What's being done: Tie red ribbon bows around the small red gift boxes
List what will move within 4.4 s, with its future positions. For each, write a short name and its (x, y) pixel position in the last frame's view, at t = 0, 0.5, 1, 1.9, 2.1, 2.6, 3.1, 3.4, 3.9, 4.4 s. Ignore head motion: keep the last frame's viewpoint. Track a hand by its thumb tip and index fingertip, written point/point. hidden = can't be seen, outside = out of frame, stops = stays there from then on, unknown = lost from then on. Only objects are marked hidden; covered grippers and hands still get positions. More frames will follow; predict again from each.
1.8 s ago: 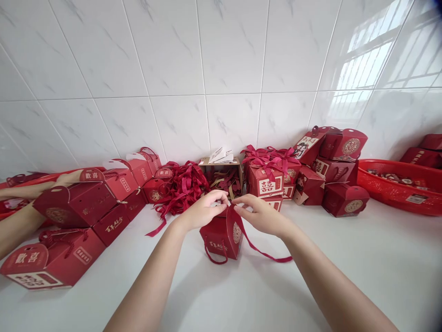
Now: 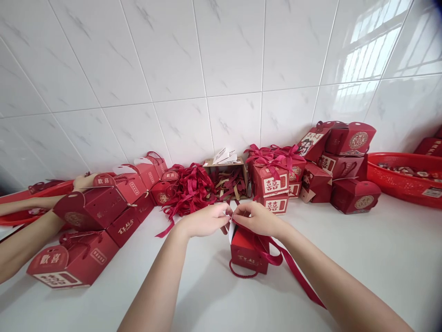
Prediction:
small red gift box with gold emblem: (249, 250) (251, 247) (251, 267) outside stops
red satin ribbon: (276, 251) (265, 229) (278, 272) (277, 289) (274, 288) (266, 277) (264, 274) (255, 279) (257, 282) (262, 294)
left hand: (232, 218)/(234, 222) (197, 228)/(193, 225) (237, 226)/(233, 243) (230, 277)/(213, 302) (230, 281)/(208, 301) (215, 283)/(207, 290) (222, 321)/(223, 288) (199, 283)/(203, 263) (190, 285)/(194, 272) (160, 274)/(166, 264)
right hand: (236, 218)/(236, 227) (264, 209)/(267, 216) (266, 245)/(269, 257) (295, 283)/(297, 303) (306, 295)/(296, 292) (311, 309)/(299, 310) (305, 297)/(294, 282) (321, 284)/(311, 257) (326, 293)/(326, 283) (355, 257)/(338, 248)

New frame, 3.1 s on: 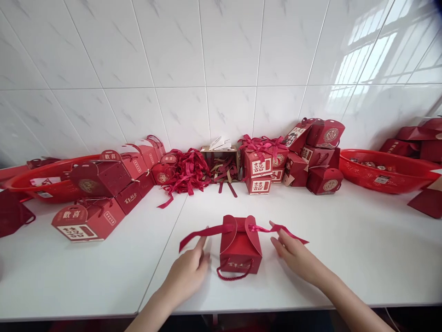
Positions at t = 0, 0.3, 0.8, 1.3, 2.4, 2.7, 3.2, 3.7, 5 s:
red satin ribbon: (245, 228) (238, 227) (239, 228) (241, 227) (254, 210) (245, 174) (233, 194) (238, 201) (238, 237)
left hand: (212, 255)/(214, 238) (196, 229)/(199, 219) (189, 231)/(193, 223) (169, 216)/(173, 211) (226, 156)/(231, 160) (246, 176)/(243, 190) (231, 187)/(230, 174) (209, 206)/(214, 194) unknown
right hand: (272, 240)/(267, 235) (282, 226)/(280, 215) (284, 231)/(287, 228) (303, 204)/(296, 203) (270, 145)/(264, 162) (248, 175)/(248, 181) (251, 192)/(235, 196) (274, 197)/(261, 189) (264, 231)/(280, 240)

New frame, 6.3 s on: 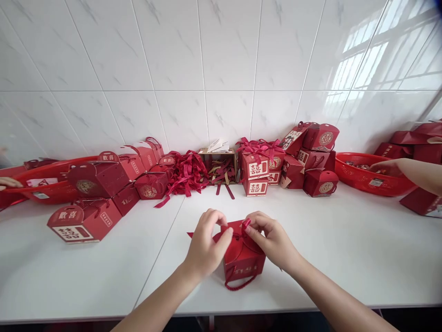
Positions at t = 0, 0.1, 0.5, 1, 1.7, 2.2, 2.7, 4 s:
small red gift box with gold emblem: (243, 254) (243, 254) (239, 255) (235, 254) (237, 256) (239, 258) (238, 253) (232, 271)
red satin ribbon: (240, 230) (239, 230) (232, 231) (245, 217) (239, 228) (241, 228) (237, 227) (241, 252)
left hand: (228, 227)/(225, 231) (225, 227)/(220, 231) (226, 233)/(218, 249) (242, 187)/(250, 203) (240, 236)/(237, 230) (235, 232)/(239, 233) (233, 225)/(236, 217) (234, 245)/(237, 244)
right hand: (244, 225)/(243, 234) (244, 225)/(243, 234) (242, 230)/(239, 235) (236, 231)/(244, 249) (241, 227)/(253, 230) (242, 234)/(237, 233) (240, 226)/(235, 237) (246, 248)/(241, 234)

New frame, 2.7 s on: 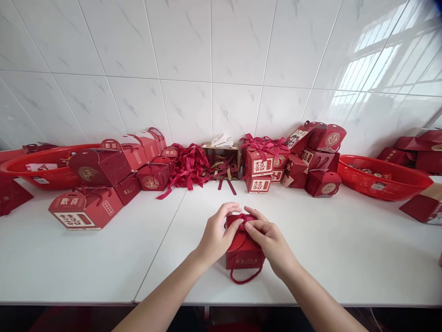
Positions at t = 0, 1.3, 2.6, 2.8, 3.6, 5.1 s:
small red gift box with gold emblem: (244, 247) (239, 263) (241, 259) (241, 259) (242, 259) (246, 261)
red satin ribbon: (242, 222) (245, 246) (244, 256) (243, 255) (244, 250) (244, 244)
left hand: (238, 219)/(240, 212) (238, 239)/(241, 238) (236, 247)/(233, 245) (227, 263)/(231, 247) (239, 244)/(226, 244) (249, 238)/(235, 238)
right hand: (245, 221)/(238, 231) (251, 243)/(246, 229) (255, 248)/(234, 256) (251, 250)/(234, 260) (255, 245)/(237, 257) (257, 233)/(259, 240)

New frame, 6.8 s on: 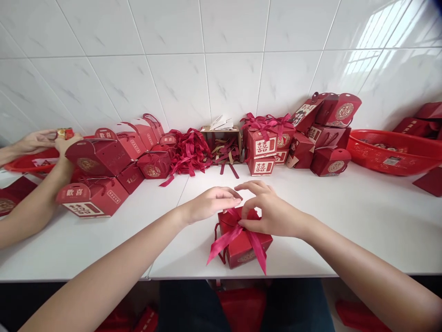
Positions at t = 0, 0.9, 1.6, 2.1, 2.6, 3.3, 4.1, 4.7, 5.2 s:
small red gift box with gold emblem: (244, 239) (244, 239) (298, 173) (282, 164) stops
red satin ribbon: (240, 229) (252, 223) (300, 164) (283, 154) stops
small red gift box with lettered flaps: (92, 197) (92, 197) (92, 197) (92, 197) (92, 197) (92, 197) (85, 201) (214, 228) (226, 231)
red satin ribbon: hidden hidden hidden hidden hidden (176, 178) (242, 209) (301, 250) (299, 235)
left hand: (242, 202)/(239, 214) (226, 232)/(226, 208) (234, 241)/(231, 219) (234, 237)/(227, 214) (231, 240)/(225, 216) (178, 186)/(176, 185) (108, 200)/(71, 191) (208, 257)/(195, 203) (230, 219)/(234, 205)
right hand: (240, 225)/(245, 227) (288, 211)/(280, 203) (289, 180)/(313, 161) (273, 168)/(294, 154) (277, 165)/(302, 152) (256, 187)/(254, 183) (265, 193)/(257, 189) (267, 222)/(257, 219) (248, 232)/(235, 236)

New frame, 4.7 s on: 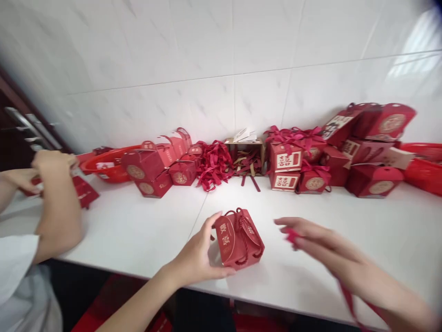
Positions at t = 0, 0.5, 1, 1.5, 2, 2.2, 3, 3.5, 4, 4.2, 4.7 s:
small red gift box with lettered flaps: (238, 240) (252, 246) (253, 244) (256, 243) (254, 247) (254, 247) (253, 248) (251, 246) (249, 244) (248, 244) (250, 249)
red satin ribbon: (342, 286) (338, 266) (300, 271) (335, 279) (317, 287) (315, 288) (311, 289) (295, 282) (281, 254) (276, 244) (267, 253)
left hand: (231, 270)/(220, 212) (255, 234)/(260, 219) (232, 190)/(233, 187) (246, 246)/(258, 222) (249, 232)/(258, 226) (253, 228)/(259, 227) (252, 228)/(258, 232) (246, 208)/(248, 215) (226, 223)/(225, 213) (221, 220)/(220, 210) (220, 221)/(220, 211)
right hand: (297, 244)/(285, 239) (275, 251)/(261, 253) (296, 276)/(281, 279) (307, 226)/(326, 260) (276, 225)/(298, 251) (273, 227)/(293, 252) (268, 232)/(287, 254) (255, 217)/(252, 216) unknown

